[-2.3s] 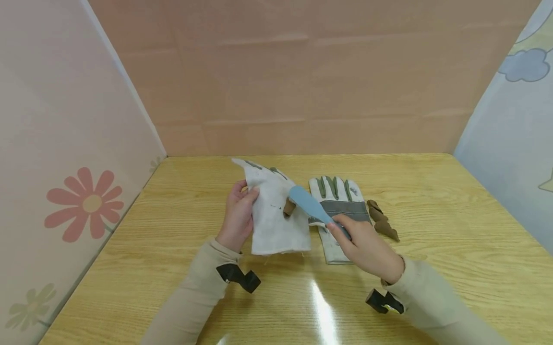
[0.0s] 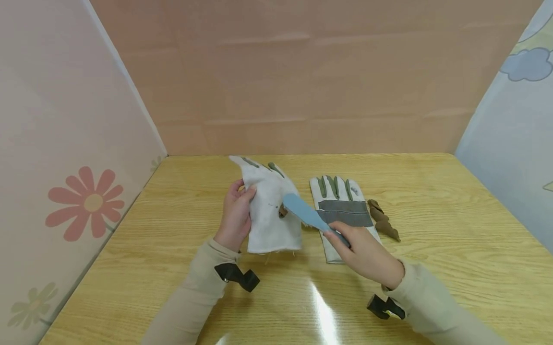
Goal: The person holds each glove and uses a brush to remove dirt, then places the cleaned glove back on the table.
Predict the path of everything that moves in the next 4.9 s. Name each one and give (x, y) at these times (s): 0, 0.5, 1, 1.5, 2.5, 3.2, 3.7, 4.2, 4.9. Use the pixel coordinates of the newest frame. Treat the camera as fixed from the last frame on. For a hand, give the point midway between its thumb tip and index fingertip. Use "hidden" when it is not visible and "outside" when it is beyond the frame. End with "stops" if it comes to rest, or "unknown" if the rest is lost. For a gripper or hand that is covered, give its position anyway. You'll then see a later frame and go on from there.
light blue spatula: (314, 218) (316, 211) (314, 220) (314, 222) (316, 231) (310, 216) (310, 222) (313, 223) (315, 218)

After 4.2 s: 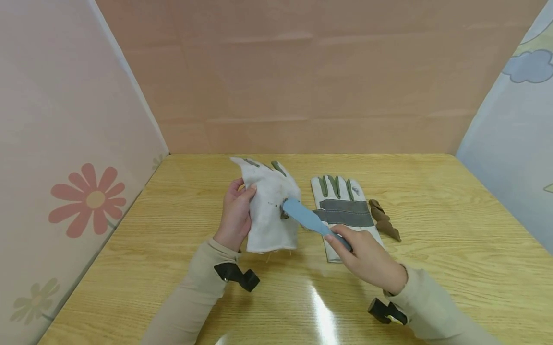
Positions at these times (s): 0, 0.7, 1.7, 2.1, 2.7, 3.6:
white work glove with green finger inserts: (270, 208) (270, 208) (271, 209) (279, 217) (270, 206) (264, 219)
light blue spatula: (314, 222) (317, 217) (325, 232) (335, 242) (341, 228) (343, 237)
small brown lump of dirt: (285, 211) (287, 211) (290, 225) (310, 249) stops
left hand: (257, 181) (259, 181) (257, 183) (262, 189) (255, 181) (245, 205)
right hand: (333, 243) (333, 238) (343, 252) (351, 256) (358, 244) (359, 251)

